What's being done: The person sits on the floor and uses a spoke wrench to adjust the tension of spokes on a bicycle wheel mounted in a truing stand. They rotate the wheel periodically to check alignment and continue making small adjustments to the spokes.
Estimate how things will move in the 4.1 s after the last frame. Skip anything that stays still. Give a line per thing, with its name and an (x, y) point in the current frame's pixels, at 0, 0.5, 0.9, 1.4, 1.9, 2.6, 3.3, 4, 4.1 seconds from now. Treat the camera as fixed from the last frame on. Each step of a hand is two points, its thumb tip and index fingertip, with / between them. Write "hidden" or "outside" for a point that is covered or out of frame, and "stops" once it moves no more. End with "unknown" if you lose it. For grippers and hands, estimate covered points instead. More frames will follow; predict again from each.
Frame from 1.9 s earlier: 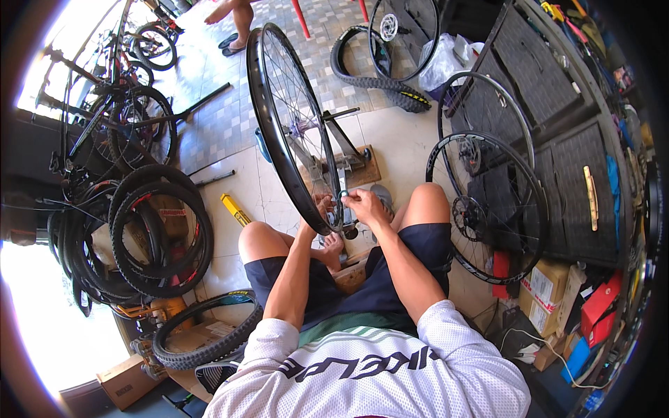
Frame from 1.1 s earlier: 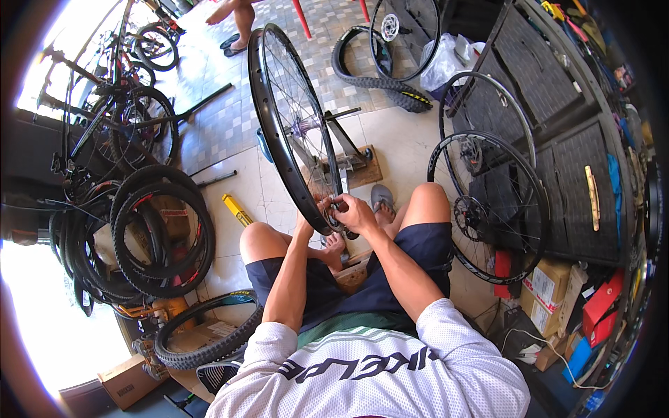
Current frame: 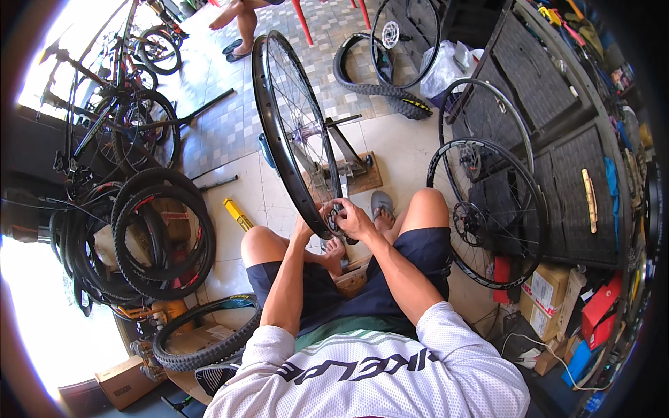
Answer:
right hand: (331, 218)/(335, 201) (331, 216)/(332, 205) (338, 204)/(339, 206) (332, 218)/(339, 216) (330, 220)/(334, 207) (330, 221)/(332, 199) (329, 218)/(334, 194) (343, 210)/(350, 208) (341, 211)/(349, 211)

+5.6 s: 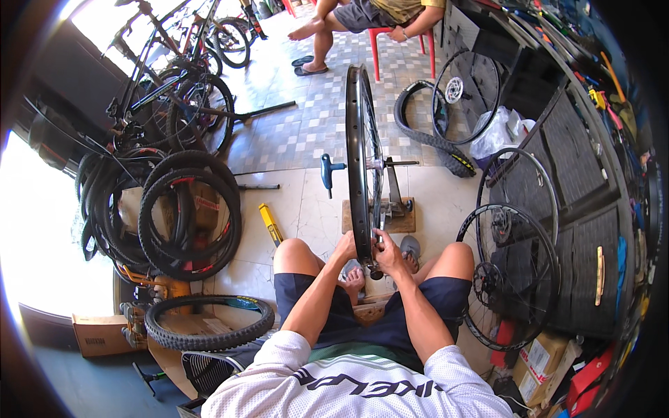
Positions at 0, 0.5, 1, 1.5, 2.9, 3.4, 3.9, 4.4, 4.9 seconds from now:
left hand: (375, 241)/(367, 240) (363, 242)/(358, 237) (365, 229)/(363, 232) (371, 233)/(372, 232) (366, 236)/(364, 236) (365, 245)/(360, 244) (368, 240)/(359, 240) (373, 241)/(364, 240) (369, 239)/(360, 239)
right hand: (368, 250)/(375, 232) (363, 247)/(370, 231) (370, 247)/(369, 237) (382, 235)/(380, 236) (368, 248)/(374, 242) stops

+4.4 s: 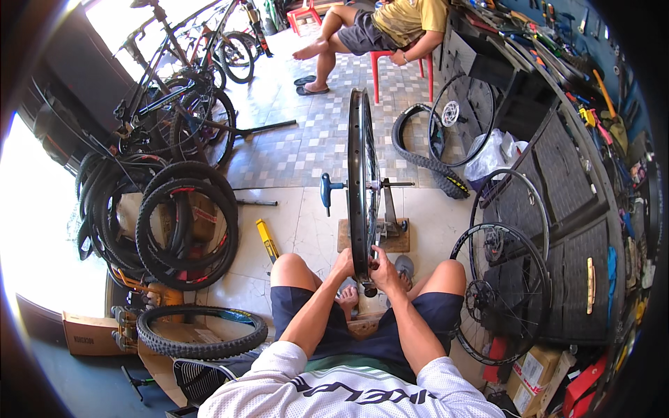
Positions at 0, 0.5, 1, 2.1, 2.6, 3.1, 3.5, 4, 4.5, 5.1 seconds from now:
left hand: (373, 259)/(363, 258) (368, 257)/(360, 257) (364, 244)/(366, 247) (364, 253)/(363, 251) (371, 261)/(366, 257) (382, 260)/(370, 257) (378, 261)/(369, 258) (369, 259)/(364, 254) (366, 246)/(362, 254) (368, 251)/(370, 250)
right hand: (365, 266)/(374, 246) (364, 265)/(372, 245) (368, 262)/(365, 256) (365, 263)/(372, 264) (369, 265)/(375, 260) (377, 267)/(383, 253) (370, 267)/(377, 250) (368, 265)/(376, 248) (368, 265)/(371, 254) (377, 254)/(376, 256)

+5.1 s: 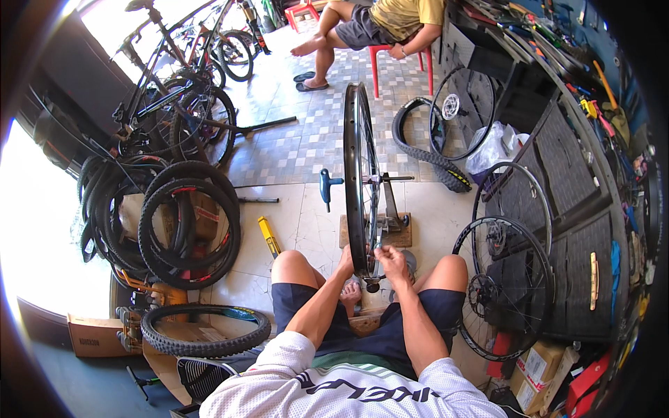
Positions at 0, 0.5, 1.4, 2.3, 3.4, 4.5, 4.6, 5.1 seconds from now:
left hand: (370, 246)/(371, 245) (370, 248)/(365, 252) (369, 249)/(366, 247) (371, 249)/(361, 253) (362, 241)/(363, 241) (368, 246)/(363, 247) (366, 245)/(361, 248) (372, 250)/(359, 255)
right hand: (378, 249)/(377, 251) (371, 260)/(374, 259) stops

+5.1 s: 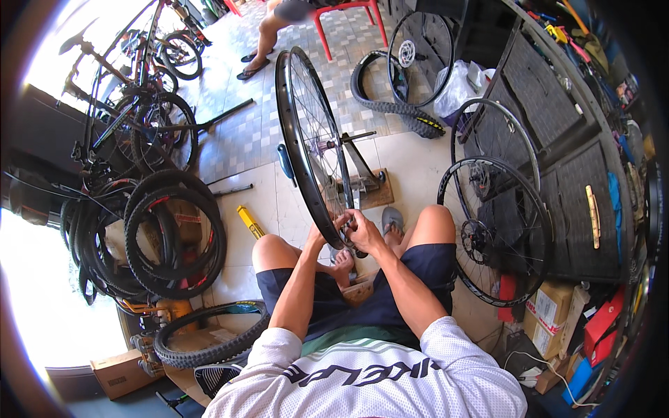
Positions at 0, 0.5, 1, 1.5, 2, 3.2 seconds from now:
left hand: (347, 217)/(335, 225) (349, 219)/(340, 223) (339, 207)/(342, 210) (338, 216)/(339, 217) stops
right hand: (344, 230)/(348, 211) (344, 229)/(350, 210) (346, 226)/(344, 221) (351, 223)/(357, 223) (341, 228)/(348, 224) (344, 227)/(346, 219)

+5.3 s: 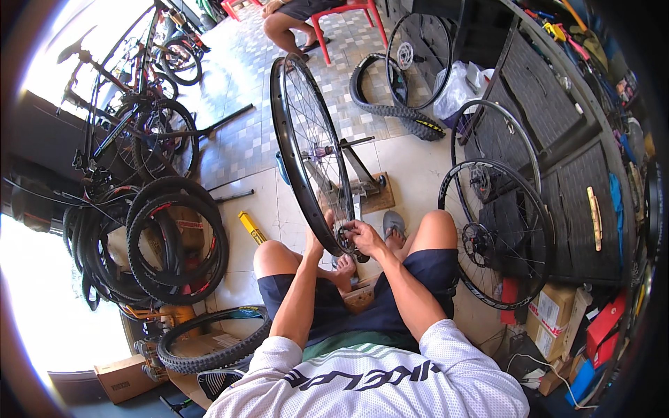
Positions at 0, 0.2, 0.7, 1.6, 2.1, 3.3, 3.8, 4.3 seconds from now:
black spoked bicycle wheel with purple hub: (311, 155) (313, 150) (318, 148) (339, 144) (324, 148) (317, 149) (330, 147) (337, 146)
small round spoke wrench: (346, 231) (344, 227) (372, 202) (378, 208) (375, 206) (371, 205) (375, 207) (376, 209)
left hand: (331, 211)/(334, 223) (328, 202)/(336, 206) (340, 204)/(345, 205) (336, 201)/(343, 204) (333, 206)/(336, 205) (314, 207)/(320, 209) (320, 207)/(328, 213) (322, 209)/(329, 216)
right hand: (346, 233)/(342, 227) (344, 227)/(342, 226) (369, 205)/(371, 206) (376, 210)/(379, 211) stops

